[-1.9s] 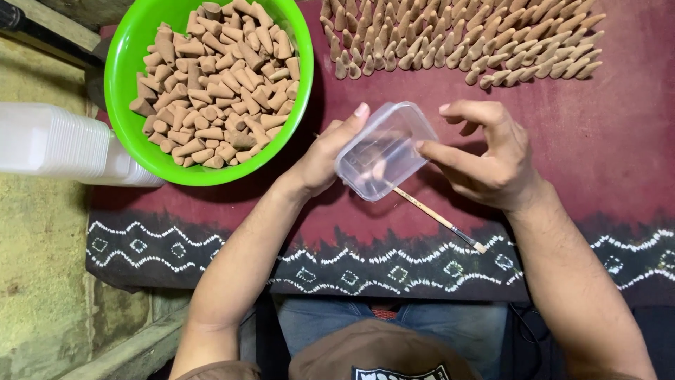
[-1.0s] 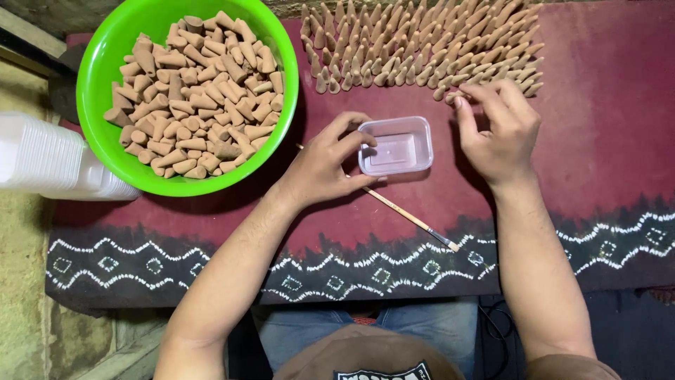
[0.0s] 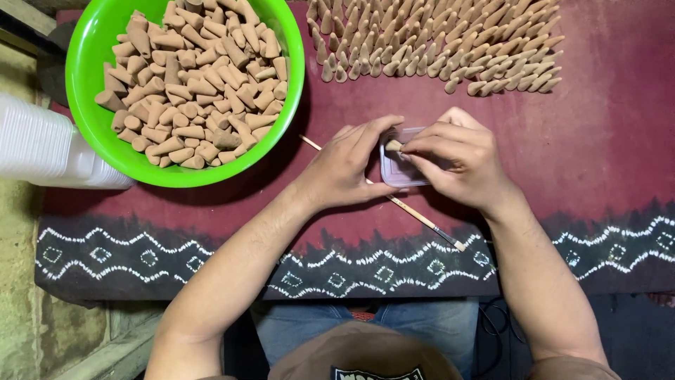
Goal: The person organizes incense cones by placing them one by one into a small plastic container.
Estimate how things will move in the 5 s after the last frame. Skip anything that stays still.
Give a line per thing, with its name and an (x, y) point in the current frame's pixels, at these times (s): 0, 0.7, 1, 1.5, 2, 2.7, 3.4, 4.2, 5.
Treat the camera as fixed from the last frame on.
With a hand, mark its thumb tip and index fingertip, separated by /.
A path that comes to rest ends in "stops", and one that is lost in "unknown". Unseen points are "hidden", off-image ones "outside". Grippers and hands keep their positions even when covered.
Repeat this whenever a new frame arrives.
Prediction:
small clear plastic container: (406, 158) (412, 163) (423, 159) stops
tan incense cone: (451, 84) (451, 84) (451, 84) (453, 90) (435, 146) (437, 149) stops
tan incense cone: (476, 88) (476, 88) (476, 88) (476, 88) (476, 88) (476, 88) (476, 89) (429, 152) (429, 150)
right hand: (408, 152)/(404, 150) (414, 145)/(411, 142) (459, 94)/(465, 74) (454, 87)/(461, 90) (447, 143)/(452, 137) (447, 148)/(457, 140) (483, 88)/(489, 76) (444, 148)/(446, 143) (435, 147)/(438, 142)

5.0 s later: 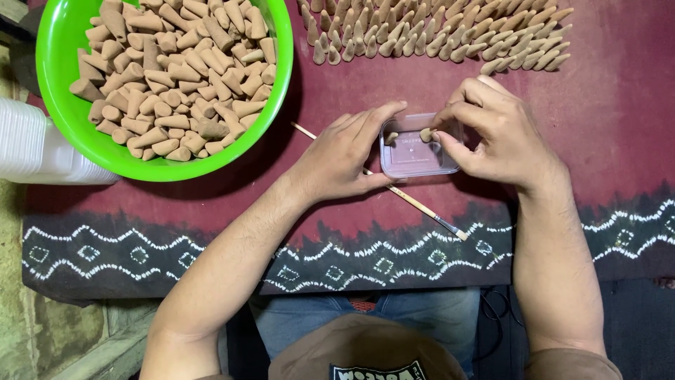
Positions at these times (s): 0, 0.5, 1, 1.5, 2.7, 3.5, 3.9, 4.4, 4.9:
tan incense cone: (490, 66) (491, 67) (473, 77) (416, 136) stops
tan incense cone: hidden hidden hidden (504, 63) (502, 67) (405, 138) stops
right hand: (434, 132)/(437, 126) (512, 59)/(513, 45) (486, 70)/(492, 69) (419, 135)/(420, 122) (505, 63)/(515, 61) (420, 137)/(417, 134) (418, 135)/(418, 130) (424, 128)/(421, 126) (519, 56)/(530, 45)

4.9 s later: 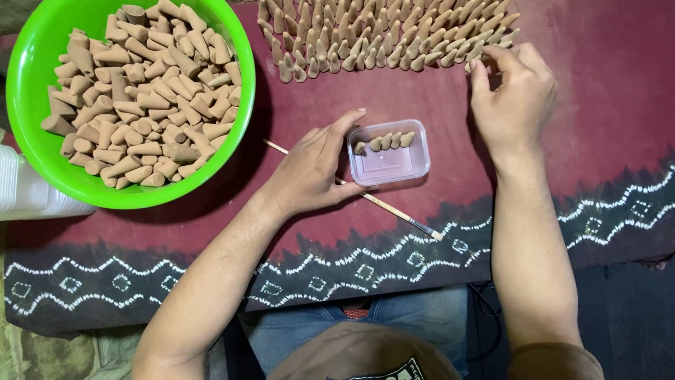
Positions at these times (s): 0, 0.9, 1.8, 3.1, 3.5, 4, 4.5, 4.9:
small clear plastic container: (388, 152) (389, 154) (375, 157) (387, 153) stops
tan incense cone: (471, 65) (410, 111) (366, 144) (405, 154) stops
right hand: (474, 61)/(483, 50) (411, 115)/(428, 108) (377, 148)/(374, 148) (409, 156)/(406, 142) (495, 57)/(493, 52) (487, 62)/(503, 52) (493, 63)/(496, 52) (498, 65)/(500, 60)

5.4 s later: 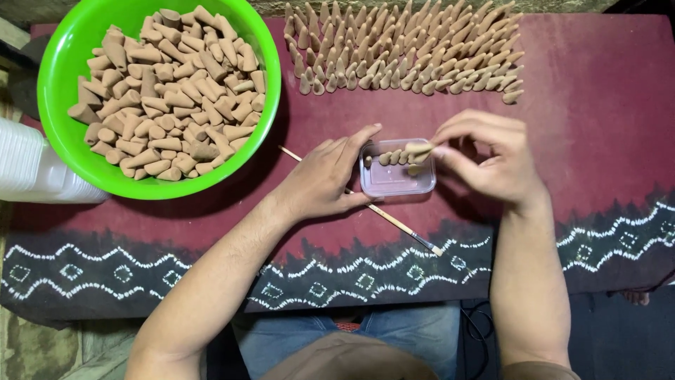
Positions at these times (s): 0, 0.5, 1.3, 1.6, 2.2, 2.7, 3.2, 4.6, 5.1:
small clear plastic container: (398, 168) (394, 171) (393, 170) (391, 171) (391, 171) (398, 168) (397, 167) (383, 170) (380, 171)
tan incense cone: (418, 151) (396, 167) stops
tan incense cone: (420, 158) hidden hidden hidden hidden (405, 169) stops
tan incense cone: (513, 96) (513, 96) (513, 96) (513, 96) (513, 96) (514, 93) (515, 91) (378, 170) (373, 169)
right hand: (429, 145)/(431, 142) (411, 169)/(406, 168) (411, 169)/(411, 168) (408, 172)/(413, 171) (407, 172)/(405, 166) (464, 102)/(463, 102) (519, 87)/(522, 73) (393, 174)/(386, 174) (391, 173)/(385, 171)

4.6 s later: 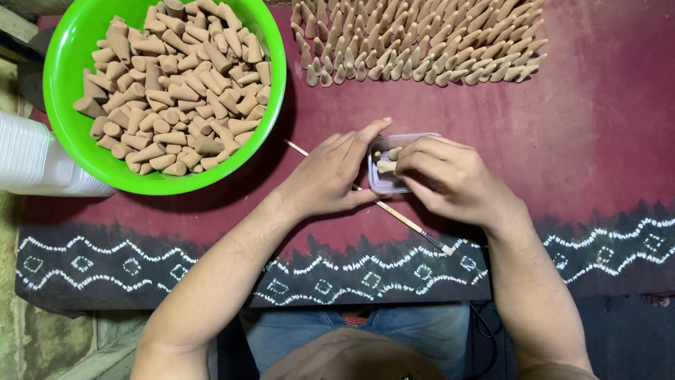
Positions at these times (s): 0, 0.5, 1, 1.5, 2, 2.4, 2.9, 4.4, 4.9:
small clear plastic container: (392, 166) (389, 167) (388, 167) (387, 168) (387, 167) (388, 167) (408, 164) stops
tan incense cone: hidden hidden hidden hidden hidden hidden (444, 79) (443, 80) (461, 84)
left hand: (383, 196)/(389, 120) (386, 196)/(390, 120) (386, 197)/(389, 119) (382, 180)/(382, 131) (375, 158)/(377, 150) (375, 155)/(377, 136) (374, 150)/(377, 132) (379, 154)/(377, 120) (380, 155)/(379, 118)
right hand: (402, 171)/(395, 171) (400, 169)/(395, 168) (401, 167)/(389, 169) (400, 166)/(389, 168) (400, 168)/(390, 166) (399, 168)/(391, 165) (430, 132)/(428, 128) (449, 89)/(449, 64) (479, 90)/(476, 87)

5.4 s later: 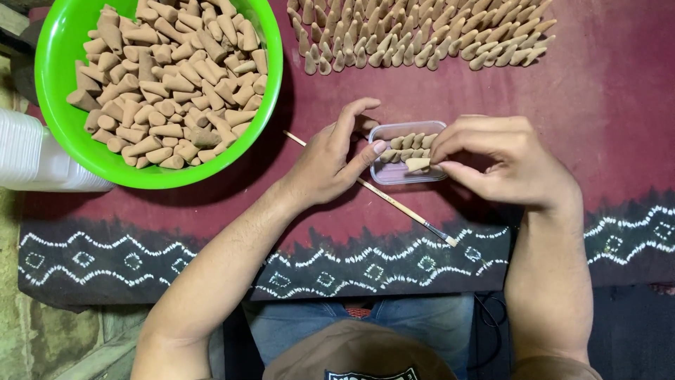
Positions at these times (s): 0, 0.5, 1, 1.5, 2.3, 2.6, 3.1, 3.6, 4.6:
tan incense cone: (478, 62) (478, 62) (478, 62) (478, 62) (478, 62) (479, 65) (422, 139) (408, 169) (408, 172)
right hand: (436, 165)/(434, 161) (429, 171)/(426, 164) (434, 166)/(426, 164) (453, 165)/(428, 164) (484, 67)/(491, 47) (481, 61)/(487, 60) (436, 137)/(441, 137) (408, 170)/(420, 167) (495, 59)/(505, 38)

